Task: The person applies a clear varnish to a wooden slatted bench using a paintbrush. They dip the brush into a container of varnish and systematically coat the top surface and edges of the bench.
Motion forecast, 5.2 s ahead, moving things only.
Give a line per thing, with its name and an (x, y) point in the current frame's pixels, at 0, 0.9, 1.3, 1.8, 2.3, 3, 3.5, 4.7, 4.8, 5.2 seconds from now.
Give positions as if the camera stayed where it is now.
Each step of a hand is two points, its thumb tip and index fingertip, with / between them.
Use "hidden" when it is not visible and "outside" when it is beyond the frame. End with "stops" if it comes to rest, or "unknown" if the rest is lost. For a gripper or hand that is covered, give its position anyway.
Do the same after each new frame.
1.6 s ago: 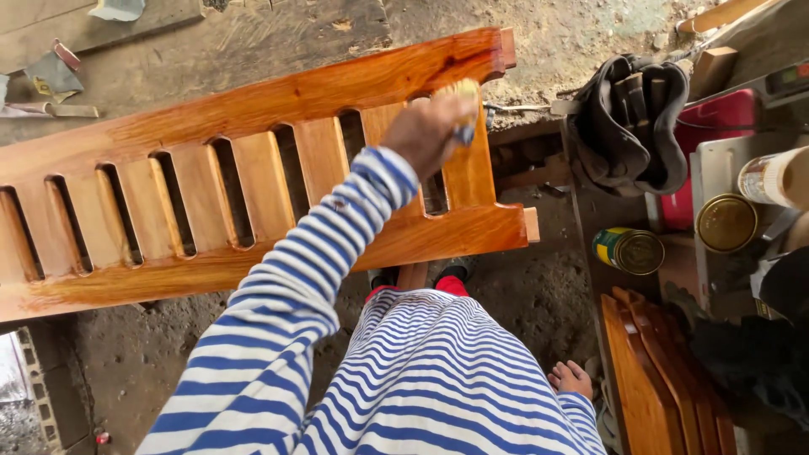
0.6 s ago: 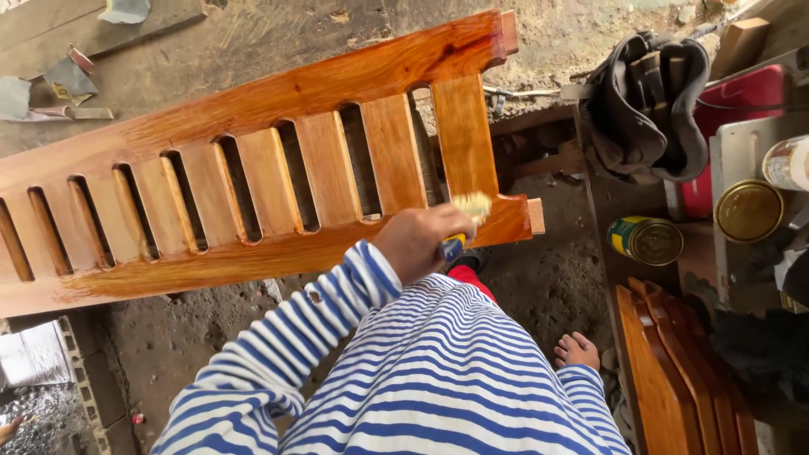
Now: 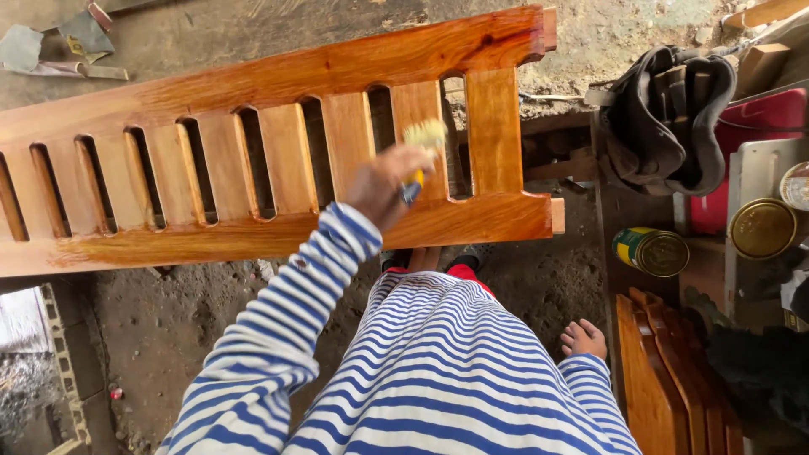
yellow-handled paintbrush: (418, 164) (408, 153) (393, 171) (398, 128) (410, 152) (437, 127) (455, 77) (468, 178) (447, 165) (425, 148)
left hand: (425, 173)/(432, 167) (413, 166)/(416, 164) (402, 180)/(398, 174) (405, 141)/(401, 134) (432, 152)/(424, 150) (446, 119)/(439, 125) (461, 84)/(457, 71) (472, 196)/(465, 183) (467, 175)/(446, 167) (452, 142)/(434, 144)
right hand: (569, 324)/(582, 322) (554, 326)/(563, 325) (549, 319)/(562, 316) (549, 320)/(561, 317) (548, 314)/(559, 311) (558, 323)/(565, 323) (571, 309)/(578, 308) (565, 316)/(575, 314) (566, 317)/(576, 315) (581, 309)/(593, 307)

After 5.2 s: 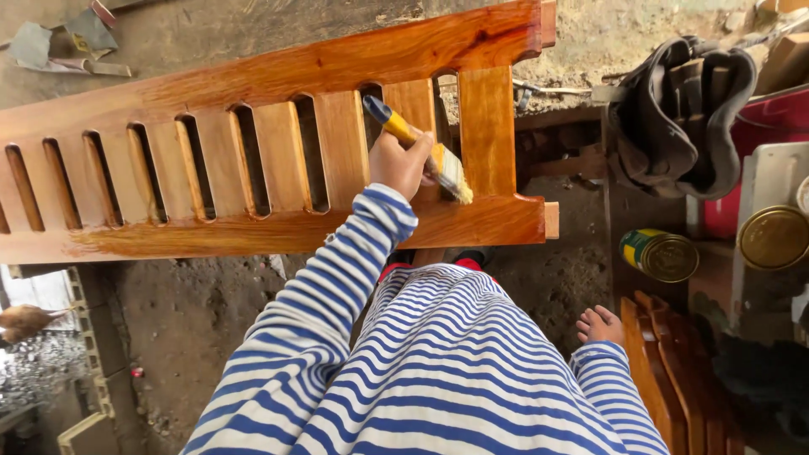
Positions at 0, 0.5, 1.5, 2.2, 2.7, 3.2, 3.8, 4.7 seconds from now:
yellow-handled paintbrush: (418, 147) (408, 82) (388, 80) (414, 85) (440, 149) (496, 149) (503, 53) (507, 99)
left hand: (446, 141)/(429, 142) (413, 63)/(411, 71) (397, 76)/(394, 77) (438, 76)/(425, 77) (459, 150)/(435, 153) (516, 156)/(507, 150) (523, 68)/(512, 63) (516, 121)/(520, 112)

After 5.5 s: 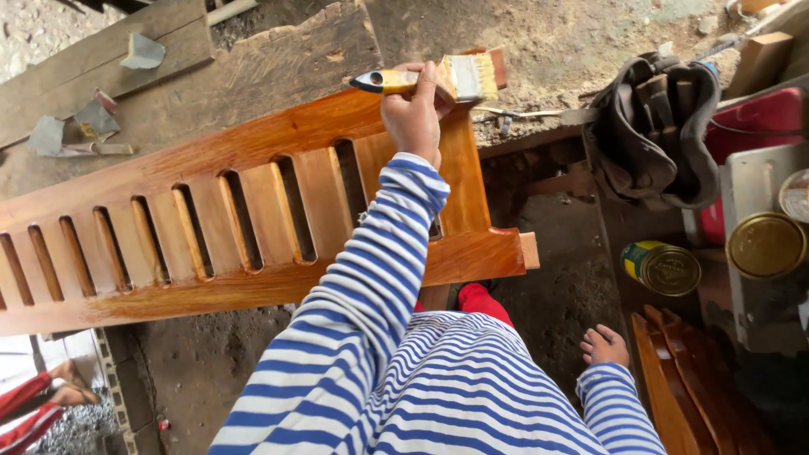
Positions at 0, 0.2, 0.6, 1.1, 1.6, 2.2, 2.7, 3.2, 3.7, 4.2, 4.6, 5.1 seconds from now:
yellow-handled paintbrush: (425, 81) (370, 101) (231, 133) (280, 118) (102, 158) (230, 129) (74, 166) (222, 146) (214, 256) (270, 171) (322, 276) (301, 285)
left hand: (429, 65)/(430, 76) (369, 87)/(365, 94) (229, 122)/(228, 126) (275, 109)/(280, 112) (109, 153)/(106, 147) (229, 124)/(235, 130) (84, 163)/(86, 161) (232, 150)/(228, 155) (225, 259)/(222, 258) (278, 175)/(274, 175) (327, 288)/(328, 280) (303, 298)/(299, 273)
right hand: (590, 330)/(598, 327) (592, 336)/(600, 334) (586, 328)/(594, 325) (523, 363)/(533, 363) (468, 376)/(479, 376) (479, 400)/(491, 398) (466, 364)/(478, 361) (460, 424)/(471, 420) (472, 385)/(483, 383) (480, 433)/(492, 431) (455, 352)/(473, 339) (307, 291)/(290, 260)

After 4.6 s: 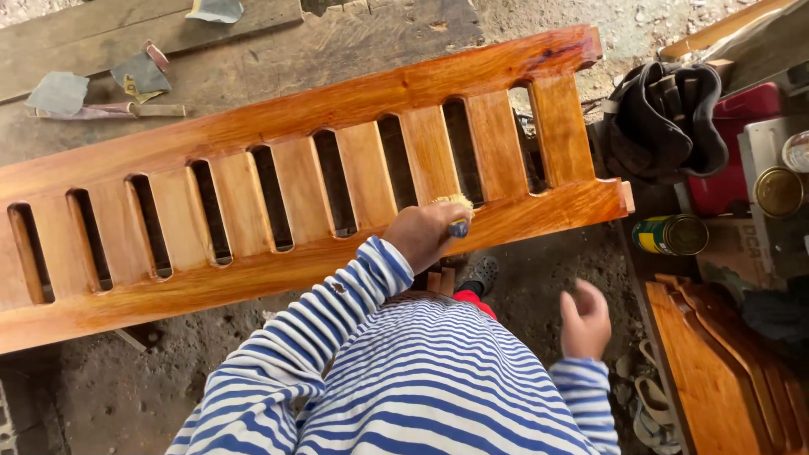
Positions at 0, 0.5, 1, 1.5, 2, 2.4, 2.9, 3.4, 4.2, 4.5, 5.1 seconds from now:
yellow-handled paintbrush: (458, 217) (449, 222) (443, 223) (518, 172) (496, 79) (511, 159) (447, 188) (426, 129) (413, 110) (415, 211) (400, 107)
left hand: (461, 230)/(468, 219) (452, 235)/(454, 206) (380, 254)/(375, 226) (395, 320)/(394, 317) (406, 365)/(404, 362) (394, 359)/(395, 356) (371, 363)/(373, 358) (351, 382)/(356, 381) (337, 370)/(341, 367) (336, 365)/(339, 362) (329, 370)/(336, 370)
right hand: (560, 298)/(576, 284) (446, 232)/(440, 195) (427, 231)/(432, 218) (494, 188)/(497, 176) (473, 102)/(476, 87) (493, 176)/(492, 169) (428, 206)/(430, 191) (405, 136)/(414, 133) (397, 123)/(401, 118) (400, 225)/(403, 216) (383, 115)/(386, 109)

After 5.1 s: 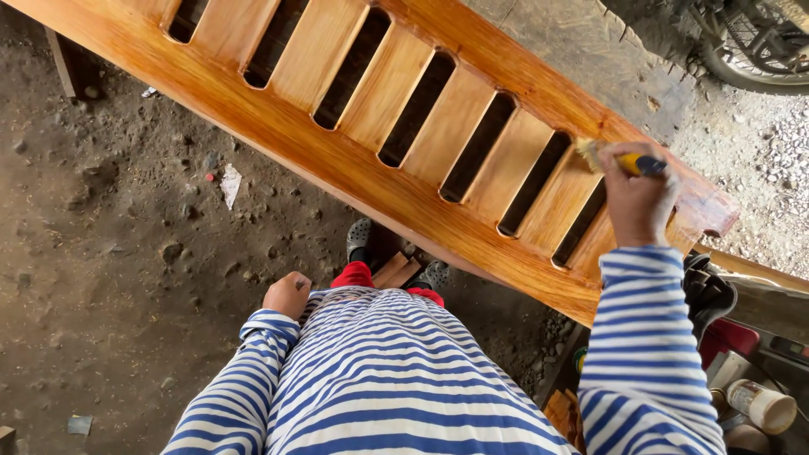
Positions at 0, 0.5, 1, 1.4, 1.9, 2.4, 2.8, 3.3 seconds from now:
yellow-handled paintbrush: (619, 161) (594, 232) (600, 213) (683, 215) (651, 225) (599, 198) (573, 242) (631, 168)
left hand: (304, 285)/(308, 289) (310, 280)/(314, 284) (312, 285)/(314, 284) (311, 278)/(313, 280) (307, 282)/(309, 285) (318, 275)/(317, 273) (313, 274)/(315, 273) (302, 280)/(304, 279)
right hand: (596, 151)/(606, 151) (572, 226)/(576, 221) (577, 204)/(580, 208) (677, 196)/(680, 204) (640, 211)/(647, 214) (578, 186)/(585, 190) (548, 235)/(559, 235) (613, 155)/(620, 160)

